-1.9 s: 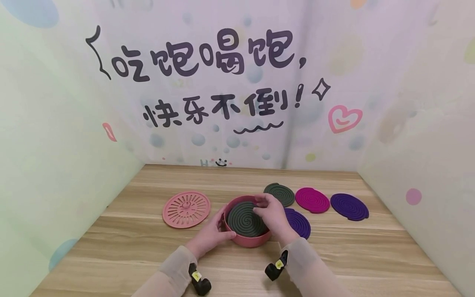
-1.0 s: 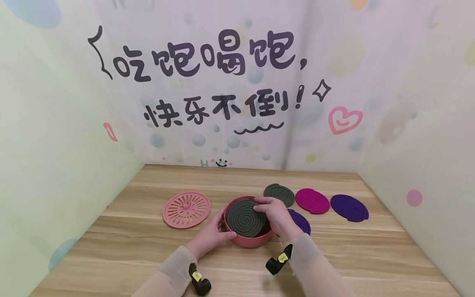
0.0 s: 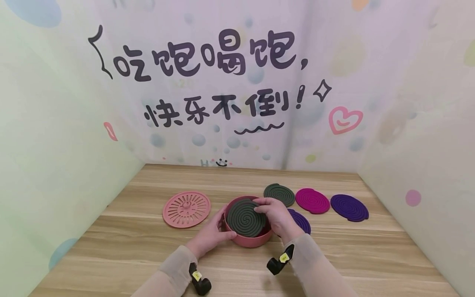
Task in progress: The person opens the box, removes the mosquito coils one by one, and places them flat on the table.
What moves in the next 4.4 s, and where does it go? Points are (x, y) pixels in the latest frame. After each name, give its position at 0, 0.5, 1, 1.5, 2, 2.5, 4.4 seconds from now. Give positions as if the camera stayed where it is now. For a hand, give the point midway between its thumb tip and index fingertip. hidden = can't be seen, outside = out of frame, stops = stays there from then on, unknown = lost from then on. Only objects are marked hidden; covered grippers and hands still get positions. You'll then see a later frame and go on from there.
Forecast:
dark green mosquito coil: (246, 219) (246, 219) (246, 218) (246, 218) (248, 215) (253, 209) (326, 222)
right hand: (252, 205) (254, 203) (253, 204) (251, 205) (254, 203) (262, 199) (334, 216)

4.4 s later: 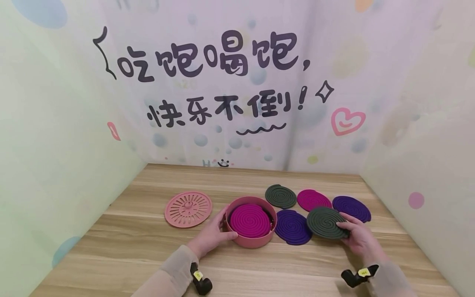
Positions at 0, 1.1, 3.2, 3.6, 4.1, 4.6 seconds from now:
dark green mosquito coil: (327, 223) (334, 232) stops
right hand: (336, 217) (339, 225) (351, 222) (353, 224) (354, 222) (335, 206)

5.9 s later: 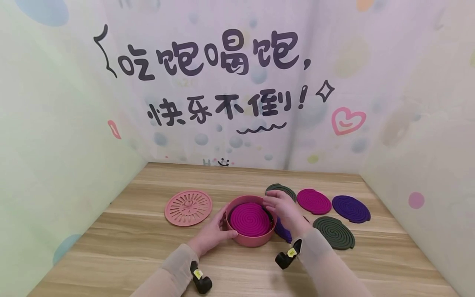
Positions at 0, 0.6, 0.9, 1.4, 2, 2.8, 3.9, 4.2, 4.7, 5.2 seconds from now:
right hand: (264, 195) (258, 197) (255, 199) (257, 197) (258, 197) (256, 198) (254, 201) stops

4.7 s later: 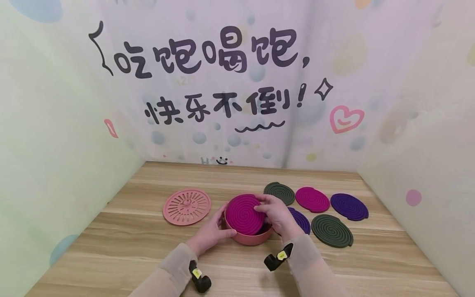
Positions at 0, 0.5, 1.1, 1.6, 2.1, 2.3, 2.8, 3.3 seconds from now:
magenta mosquito coil: (246, 214) (246, 215) (246, 214) (247, 213) (248, 210) (249, 208) (261, 206) (287, 208)
right hand: (253, 202) (253, 201) (252, 202) (255, 201) (259, 198) (259, 198) (271, 197) (296, 200)

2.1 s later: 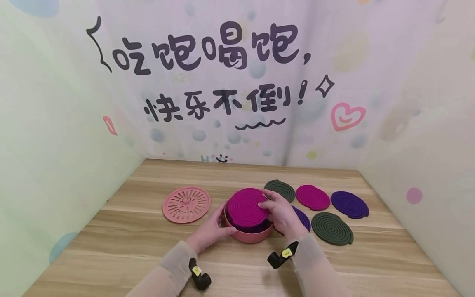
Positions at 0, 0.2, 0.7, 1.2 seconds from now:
magenta mosquito coil: (248, 208) (249, 206) (261, 204) (287, 206)
right hand: (259, 196) (259, 196) (271, 195) (296, 198)

